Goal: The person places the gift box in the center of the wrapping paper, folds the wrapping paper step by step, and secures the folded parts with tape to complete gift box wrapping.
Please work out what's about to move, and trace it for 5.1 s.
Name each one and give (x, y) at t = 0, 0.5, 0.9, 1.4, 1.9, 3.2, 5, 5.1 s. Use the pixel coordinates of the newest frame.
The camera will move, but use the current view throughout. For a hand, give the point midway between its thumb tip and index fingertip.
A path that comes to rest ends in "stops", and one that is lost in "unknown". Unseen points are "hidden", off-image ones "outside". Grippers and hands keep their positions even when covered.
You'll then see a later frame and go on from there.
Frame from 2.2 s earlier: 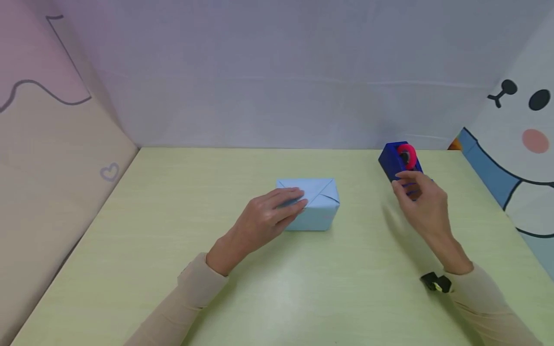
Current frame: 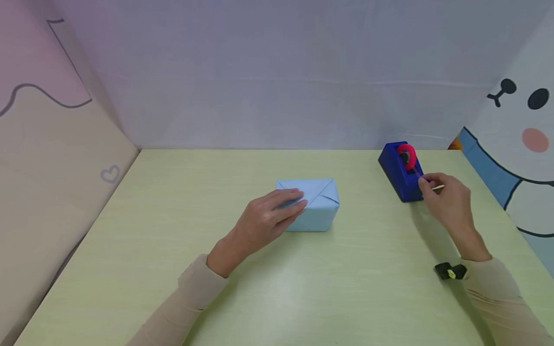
small strip of clear pink tape: (421, 177) (422, 177) (422, 177) (424, 179) (426, 183) (426, 186) stops

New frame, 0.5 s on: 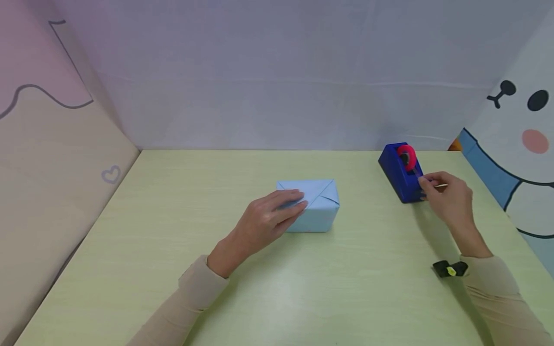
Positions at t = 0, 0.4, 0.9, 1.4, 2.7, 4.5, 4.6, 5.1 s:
small strip of clear pink tape: (422, 178) (422, 178) (424, 180) (426, 183) (426, 187) stops

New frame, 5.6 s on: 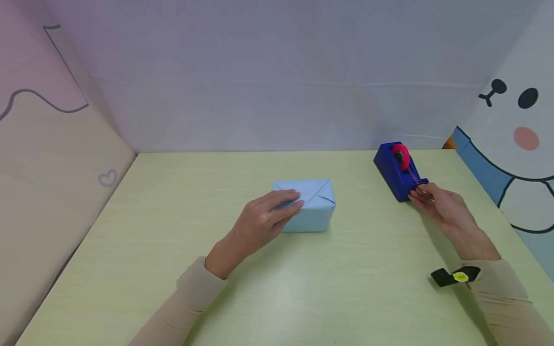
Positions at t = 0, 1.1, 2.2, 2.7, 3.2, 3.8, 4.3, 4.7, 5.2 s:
small strip of clear pink tape: (420, 187) (412, 189) (390, 187) (379, 187) (367, 187) (352, 189) (340, 191) (334, 193) (323, 196)
right hand: (416, 185) (409, 187) (387, 191) (376, 189) (364, 188) (351, 188) (343, 189) (336, 192) (327, 196)

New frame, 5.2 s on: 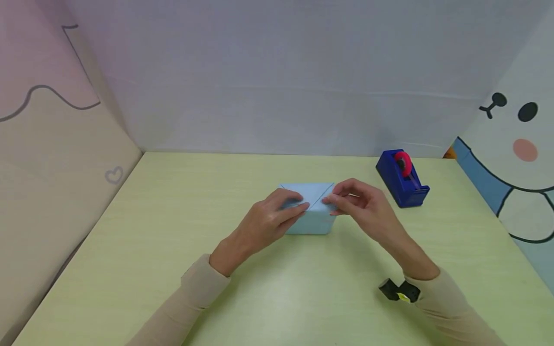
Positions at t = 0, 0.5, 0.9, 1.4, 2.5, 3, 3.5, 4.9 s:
small strip of clear pink tape: (328, 198) (313, 204) (306, 207) (304, 207) (306, 209) stops
right hand: (332, 199) (317, 208) (306, 212) (305, 212) (307, 215) (308, 217) (309, 220) (311, 220)

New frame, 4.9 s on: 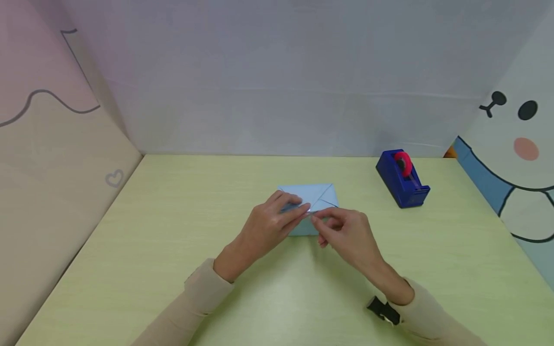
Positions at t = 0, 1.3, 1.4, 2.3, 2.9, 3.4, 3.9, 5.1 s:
small strip of clear pink tape: (308, 212) (307, 211) (307, 211) (307, 209) (307, 207) (308, 199) (310, 193) (310, 184)
left hand: (306, 213) (305, 211) (305, 211) (289, 209) (284, 206) (285, 204) (284, 204) (287, 210)
right hand: (310, 221) (325, 209) (326, 209) (328, 212) (328, 210) (329, 203) (332, 199) (336, 201)

